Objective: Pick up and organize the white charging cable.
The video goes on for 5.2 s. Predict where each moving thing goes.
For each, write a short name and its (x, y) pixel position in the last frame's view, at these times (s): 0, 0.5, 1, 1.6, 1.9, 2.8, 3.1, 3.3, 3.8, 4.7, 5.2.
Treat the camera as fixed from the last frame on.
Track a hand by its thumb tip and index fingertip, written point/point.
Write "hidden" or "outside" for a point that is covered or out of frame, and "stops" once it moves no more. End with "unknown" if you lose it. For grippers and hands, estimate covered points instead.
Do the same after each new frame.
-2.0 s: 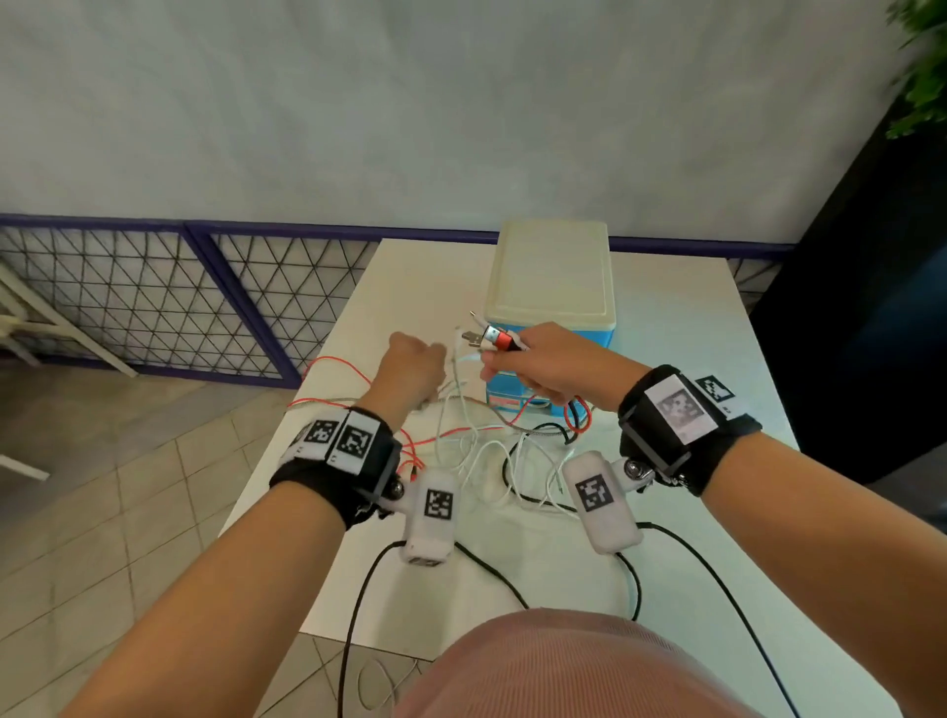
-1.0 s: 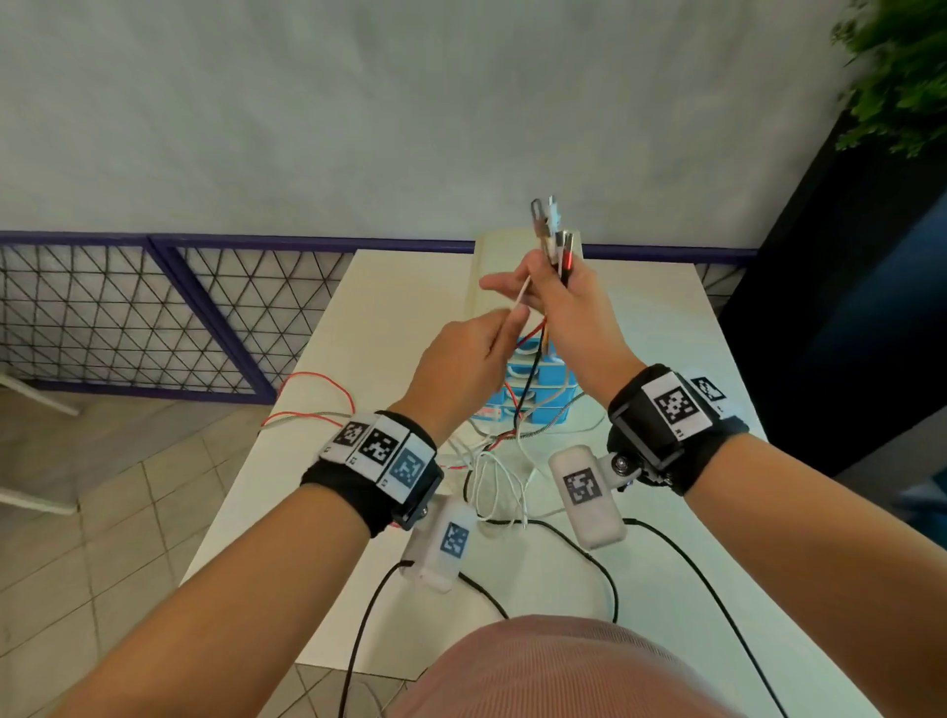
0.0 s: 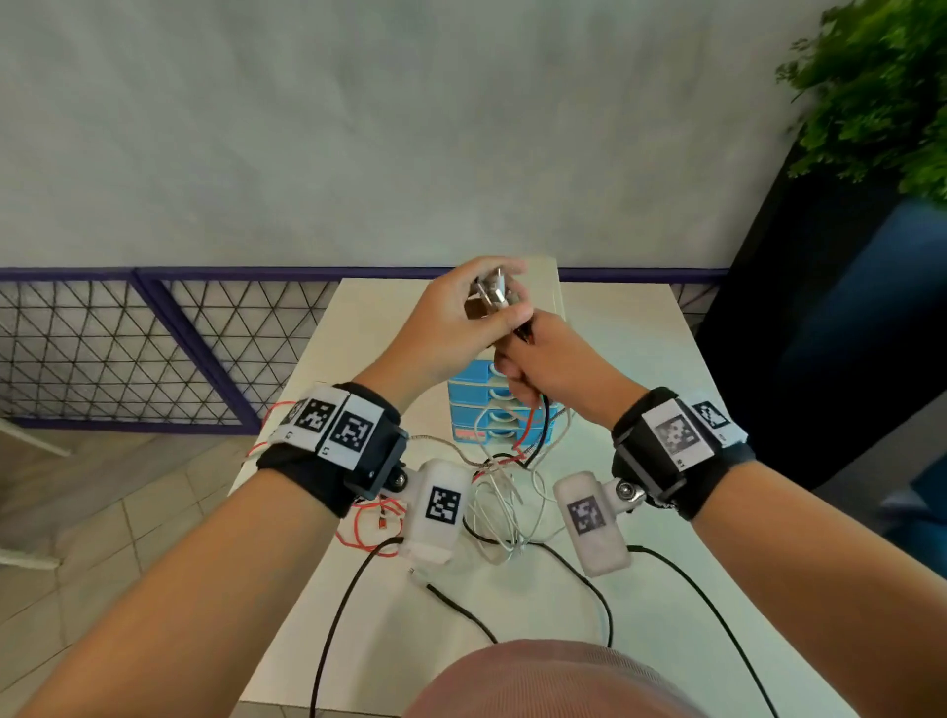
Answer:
bundle of white, red and black charging cables: (521, 422) (523, 422) (525, 411) (518, 395) (522, 397) (514, 379) (508, 376) (502, 361) (479, 372) (513, 415) (521, 396)
left hand: (526, 304)/(526, 265) (502, 292)/(522, 267) (522, 321)/(556, 352) (535, 340)/(533, 377) (551, 372)/(527, 406) (436, 479)/(423, 471) (391, 443)/(385, 460) (369, 431)/(367, 438) (312, 345)/(324, 325) (529, 263)/(554, 291) (529, 291)/(565, 343)
right hand: (496, 329)/(497, 349) (493, 329)/(485, 333) (496, 273)/(508, 308) (532, 267)/(520, 298) (560, 269)/(549, 303) (611, 191)/(597, 232) (630, 177)/(616, 224) (661, 157)/(643, 205) (559, 245)/(557, 283) (500, 324)/(511, 352) (537, 280)/(535, 314)

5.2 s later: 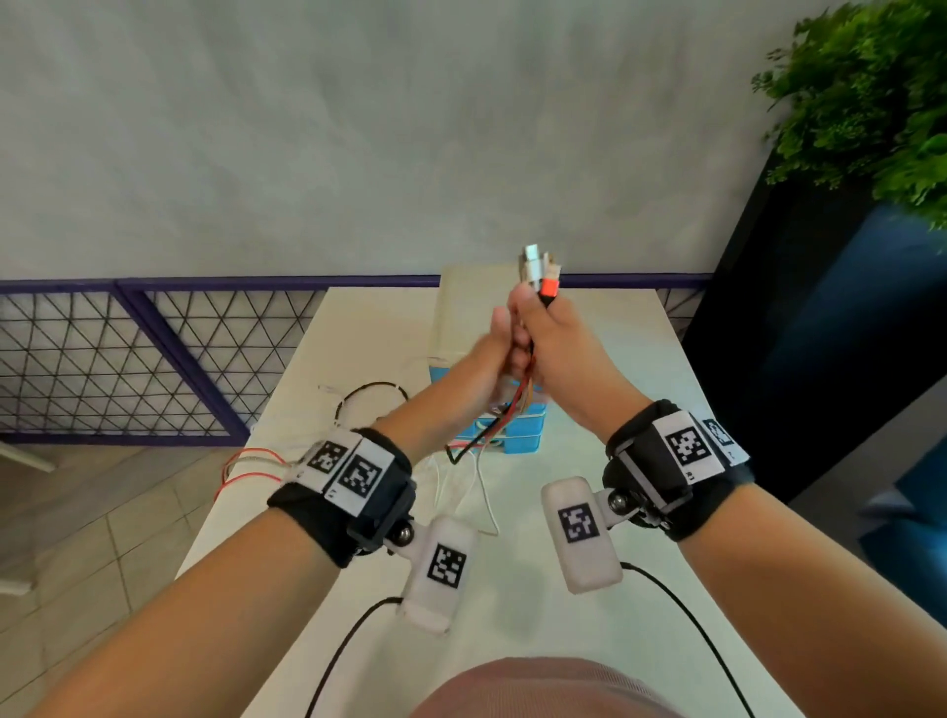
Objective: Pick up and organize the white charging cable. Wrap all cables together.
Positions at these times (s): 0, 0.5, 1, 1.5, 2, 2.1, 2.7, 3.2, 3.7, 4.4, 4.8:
bundle of white, red and black charging cables: (503, 407) (525, 399) (527, 390) (543, 412) (535, 406) (534, 410) (526, 402) (520, 402) (516, 378) (532, 376) (544, 379)
left hand: (509, 302)/(547, 353) (548, 376)/(539, 408) (513, 384)/(501, 424) (523, 386)/(525, 417) (525, 373)/(512, 364) (526, 377)/(508, 358) (521, 346)/(486, 363) (488, 356)/(471, 388) (461, 360)/(456, 413) (506, 390)/(497, 420) (513, 407)/(521, 378)
right hand: (517, 290)/(515, 325) (552, 266)/(535, 305) (609, 255)/(590, 289) (536, 296)/(537, 330) (517, 322)/(483, 341) (514, 328)/(478, 350) (501, 351)/(479, 368) (495, 360)/(487, 381) (499, 350)/(497, 371) (528, 335)/(526, 358) (545, 303)/(520, 353)

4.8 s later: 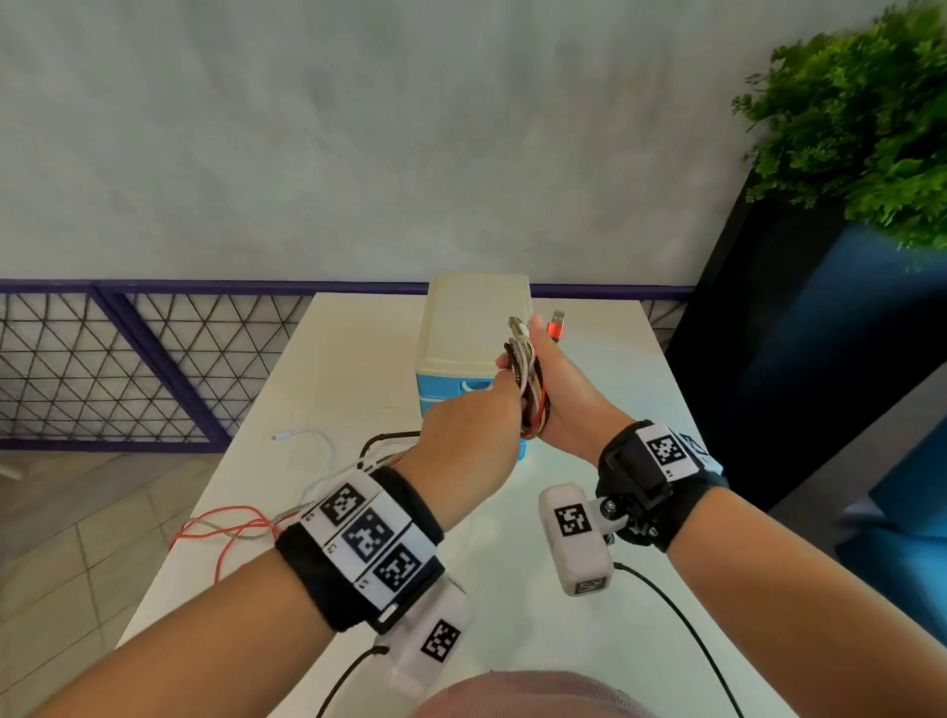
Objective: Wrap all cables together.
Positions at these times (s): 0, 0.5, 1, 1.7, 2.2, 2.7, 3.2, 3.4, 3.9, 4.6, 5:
bundle of white, red and black charging cables: (530, 388) (524, 394) (522, 399) (534, 413) (531, 402) (526, 408) (524, 414) (525, 401) (524, 405) (530, 415) (516, 413)
left hand: (499, 415)/(507, 387) (504, 420)/(507, 401) (538, 434)/(535, 472) (500, 437)/(473, 476) (457, 413)/(463, 446) (482, 369)/(468, 398) (489, 370)/(477, 370) (467, 343)/(467, 400) (479, 382)/(474, 418) (519, 419)/(511, 421) (531, 437)/(512, 461)
right hand: (532, 313)/(507, 362) (492, 353)/(494, 385) (523, 331)/(515, 364) (570, 301)/(572, 335) (599, 284)/(594, 320) (498, 353)/(475, 382) (482, 380)/(484, 395) (489, 377)/(476, 394) (498, 352)/(495, 385) (480, 371)/(492, 404) (492, 346)/(494, 382)

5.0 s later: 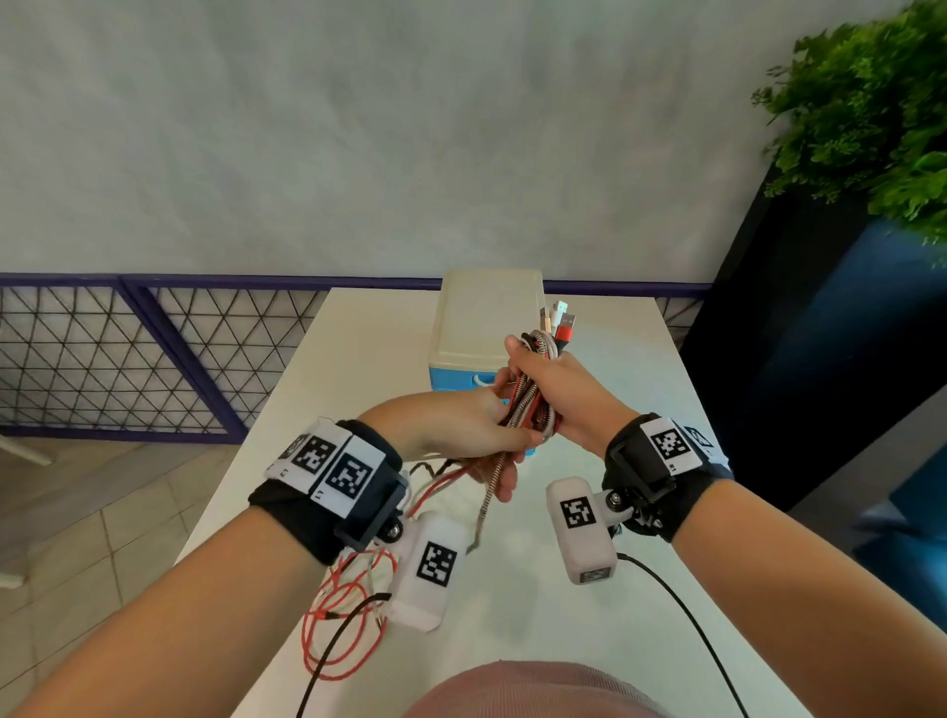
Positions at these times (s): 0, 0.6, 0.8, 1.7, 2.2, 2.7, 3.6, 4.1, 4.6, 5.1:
bundle of white, red and black charging cables: (527, 406) (531, 408) (553, 402) (573, 390) (560, 377) (579, 366) (552, 369) (560, 384) (545, 416) (551, 433)
left hand: (542, 429)/(522, 453) (539, 464)/(517, 469) (506, 488)/(482, 479) (377, 433)/(383, 434) (418, 400)/(419, 450) (412, 480)/(416, 498) (542, 394)/(534, 426) (512, 403)/(481, 462) (525, 410)/(508, 402) (544, 437)/(509, 378)
right hand: (504, 340)/(506, 375) (561, 319)/(555, 351) (592, 304)/(591, 332) (589, 294)/(592, 333) (573, 284)/(579, 323) (598, 271)/(602, 307) (581, 280)/(575, 313) (579, 282)/(581, 315) (508, 364)/(502, 389) (510, 369)/(481, 410)

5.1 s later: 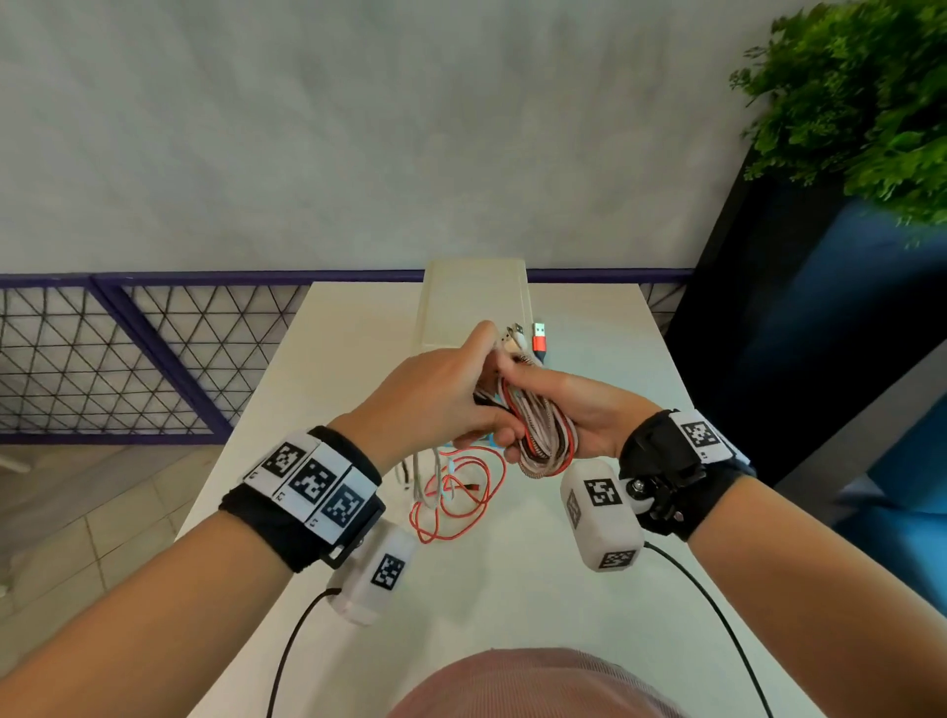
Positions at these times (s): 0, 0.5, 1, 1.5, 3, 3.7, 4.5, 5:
bundle of white, red and black charging cables: (536, 422) (527, 420) (521, 420) (511, 421) (519, 415) (524, 388) (558, 380) (518, 413)
left hand: (528, 426)/(492, 368) (473, 419)/(471, 399) (471, 388)/(460, 415) (459, 374)/(443, 401) (525, 401)/(522, 420) (535, 435)/(522, 474) (474, 422)/(469, 470) (478, 417)/(451, 428)
right hand: (493, 359)/(464, 402) (481, 409)/(490, 426) (473, 408)/(481, 421) (466, 408)/(466, 425) (479, 371)/(475, 393) (513, 321)/(511, 339) (535, 319)/(549, 327) (478, 378)/(482, 390)

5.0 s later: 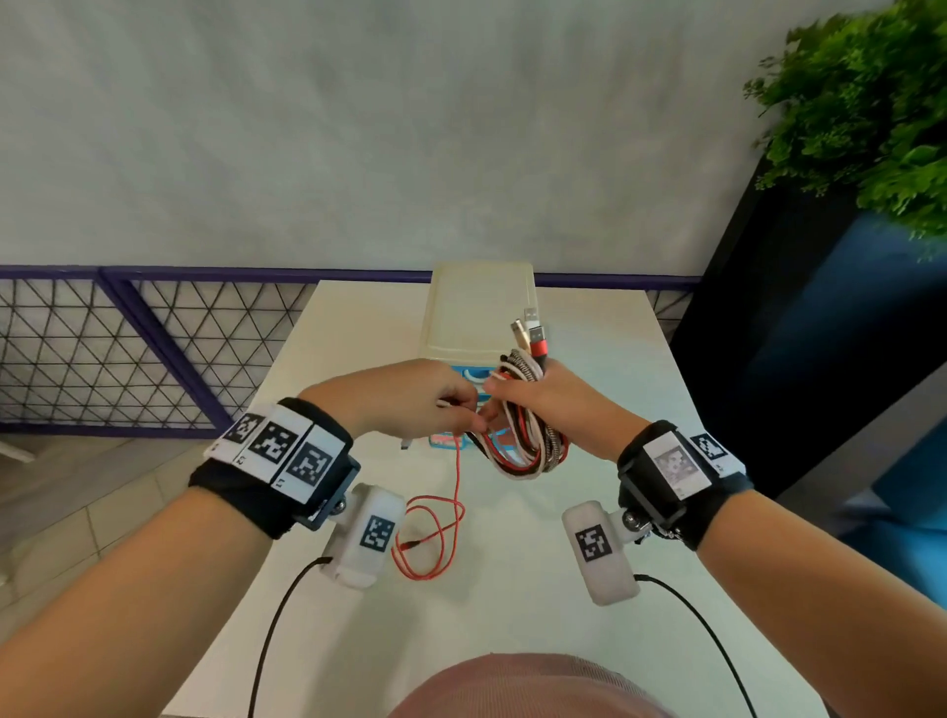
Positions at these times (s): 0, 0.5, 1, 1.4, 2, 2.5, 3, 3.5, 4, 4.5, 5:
bundle of white, red and black charging cables: (524, 419) (517, 432) (514, 451) (517, 448) (559, 418) (549, 397) (533, 413) (534, 402) (522, 392) (538, 392) (557, 376)
left hand: (484, 421)/(456, 431) (499, 428)/(481, 443) (500, 462)/(485, 382) (463, 320)/(470, 408) (419, 366)/(419, 385) (420, 366)/(433, 389) (446, 358)/(479, 343) (469, 350)/(475, 360) (493, 338)/(501, 334) (529, 374)/(543, 374) (496, 390)/(506, 438)
right hand: (485, 383)/(488, 394) (479, 388)/(466, 403) (459, 428)/(461, 444) (466, 443)/(479, 450) (522, 399)/(514, 398) (523, 374)/(513, 367) (494, 400)/(495, 394) (500, 363)/(502, 383) (508, 327)/(488, 352) (506, 339)/(497, 355) (532, 346)/(531, 351)

